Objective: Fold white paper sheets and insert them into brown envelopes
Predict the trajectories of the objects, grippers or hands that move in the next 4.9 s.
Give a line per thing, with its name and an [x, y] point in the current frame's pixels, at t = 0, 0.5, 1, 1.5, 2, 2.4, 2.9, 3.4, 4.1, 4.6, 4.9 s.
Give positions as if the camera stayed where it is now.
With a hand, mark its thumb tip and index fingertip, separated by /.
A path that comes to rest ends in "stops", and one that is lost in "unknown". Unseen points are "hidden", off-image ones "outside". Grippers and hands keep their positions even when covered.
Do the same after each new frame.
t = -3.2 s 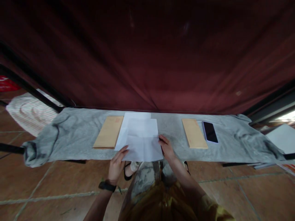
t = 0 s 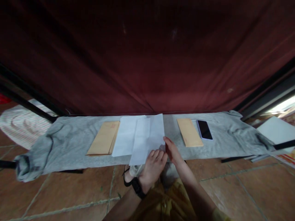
white paper sheet: [148, 138] [165, 146] [165, 146] [170, 146] [167, 125] [166, 139] stops
left hand: [163, 159]/[166, 159] [151, 155]/[151, 151] [153, 153]/[149, 148] [156, 143]/[151, 142] [156, 139]/[154, 138] [156, 146]/[153, 145] [156, 148]/[152, 143] [154, 147]/[154, 144] [169, 144]/[168, 136] [165, 143]/[164, 135] [163, 144]/[160, 136]
right hand: [165, 139]/[161, 139] [180, 146]/[180, 145] unknown

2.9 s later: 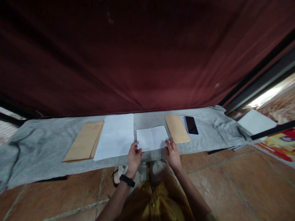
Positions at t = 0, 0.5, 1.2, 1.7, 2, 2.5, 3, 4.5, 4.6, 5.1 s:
left hand: [142, 148]/[139, 143] [140, 147]/[141, 143] [156, 142]/[155, 134] [152, 142]/[151, 134] [150, 143]/[147, 135] [151, 145]/[145, 137] [149, 146]/[145, 137] [151, 137]/[148, 130] [151, 137]/[148, 130] [149, 137]/[145, 130]
right hand: [168, 148]/[165, 142] [156, 144]/[153, 137] [155, 145]/[152, 136] [156, 143]/[154, 135] [158, 143]/[158, 134] [159, 145]/[159, 136] [159, 146]/[157, 138] [151, 137]/[149, 130] [151, 136]/[149, 130] [154, 139]/[154, 131]

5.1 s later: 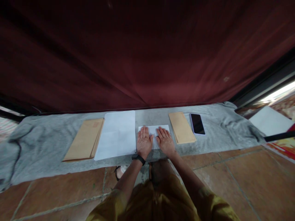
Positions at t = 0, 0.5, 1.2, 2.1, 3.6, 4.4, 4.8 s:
white paper sheet: [154, 136] [154, 136] [154, 136] [154, 137] [148, 147] [153, 147] [154, 143]
left hand: [151, 136]/[147, 128] [152, 136]/[147, 128] [150, 149]/[154, 139] [142, 145]/[141, 141] [162, 162]/[160, 158] [139, 163]/[142, 153] [138, 155]/[148, 144]
right hand: [157, 138]/[157, 130] [164, 146]/[164, 137] [161, 156]/[159, 146] [159, 157]/[157, 147] [164, 146]/[157, 142] [166, 155]/[161, 151] [167, 148]/[162, 141]

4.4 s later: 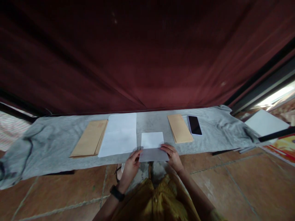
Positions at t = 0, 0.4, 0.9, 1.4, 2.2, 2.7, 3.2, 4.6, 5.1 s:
white paper sheet: [153, 147] [154, 142] [153, 142] [154, 138] stops
left hand: [140, 160]/[143, 151] [138, 152]/[148, 142] [139, 153]/[147, 144] [141, 149]/[144, 140] [144, 141]/[141, 133] [144, 141]/[141, 132] [144, 141]/[142, 132] [153, 154]/[152, 144] [151, 155]/[148, 144]
right hand: [165, 154]/[160, 149] [166, 146]/[161, 140] [165, 149]/[160, 142] [166, 145]/[163, 141] [164, 141]/[164, 137] [164, 141]/[166, 133] [164, 142]/[162, 137] [156, 151]/[155, 143] [163, 151]/[161, 143]

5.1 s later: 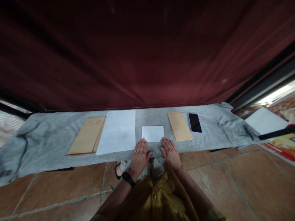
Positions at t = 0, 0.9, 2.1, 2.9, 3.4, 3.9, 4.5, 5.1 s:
white paper sheet: [153, 134] [153, 134] [153, 134] [153, 134] [153, 134] [153, 134] [152, 135] [158, 127]
left hand: [150, 152]/[147, 142] [155, 150]/[155, 141] [156, 139]/[153, 130] [142, 141]/[144, 132] [143, 139]/[141, 133] [144, 138]/[143, 138] [144, 137]/[144, 139] [144, 132]/[144, 134]
right hand: [162, 149]/[161, 141] [161, 142]/[160, 135] [160, 141]/[158, 136] [162, 141]/[158, 135] [162, 142]/[158, 135] [162, 142]/[158, 135] [159, 142]/[158, 136] [161, 133]/[157, 133]

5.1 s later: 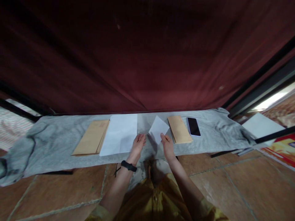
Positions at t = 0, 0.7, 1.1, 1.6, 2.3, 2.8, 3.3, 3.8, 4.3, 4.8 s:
white paper sheet: [159, 130] [155, 138] stops
left hand: [145, 133]/[146, 136] [149, 144]/[147, 138] [147, 143]/[146, 136] [151, 148]/[152, 142] [152, 146]/[152, 143] [152, 142]/[150, 135] [119, 142]/[117, 134] [153, 153]/[154, 144] [150, 154]/[150, 145] [152, 142]/[149, 134]
right hand: [161, 135]/[157, 135] [166, 140]/[167, 141] [168, 144]/[166, 140] [157, 151]/[155, 143] [164, 148]/[162, 142] [157, 142]/[156, 135] [154, 144]/[155, 135] [155, 143]/[156, 135] [163, 143]/[162, 135] [163, 143]/[162, 135]

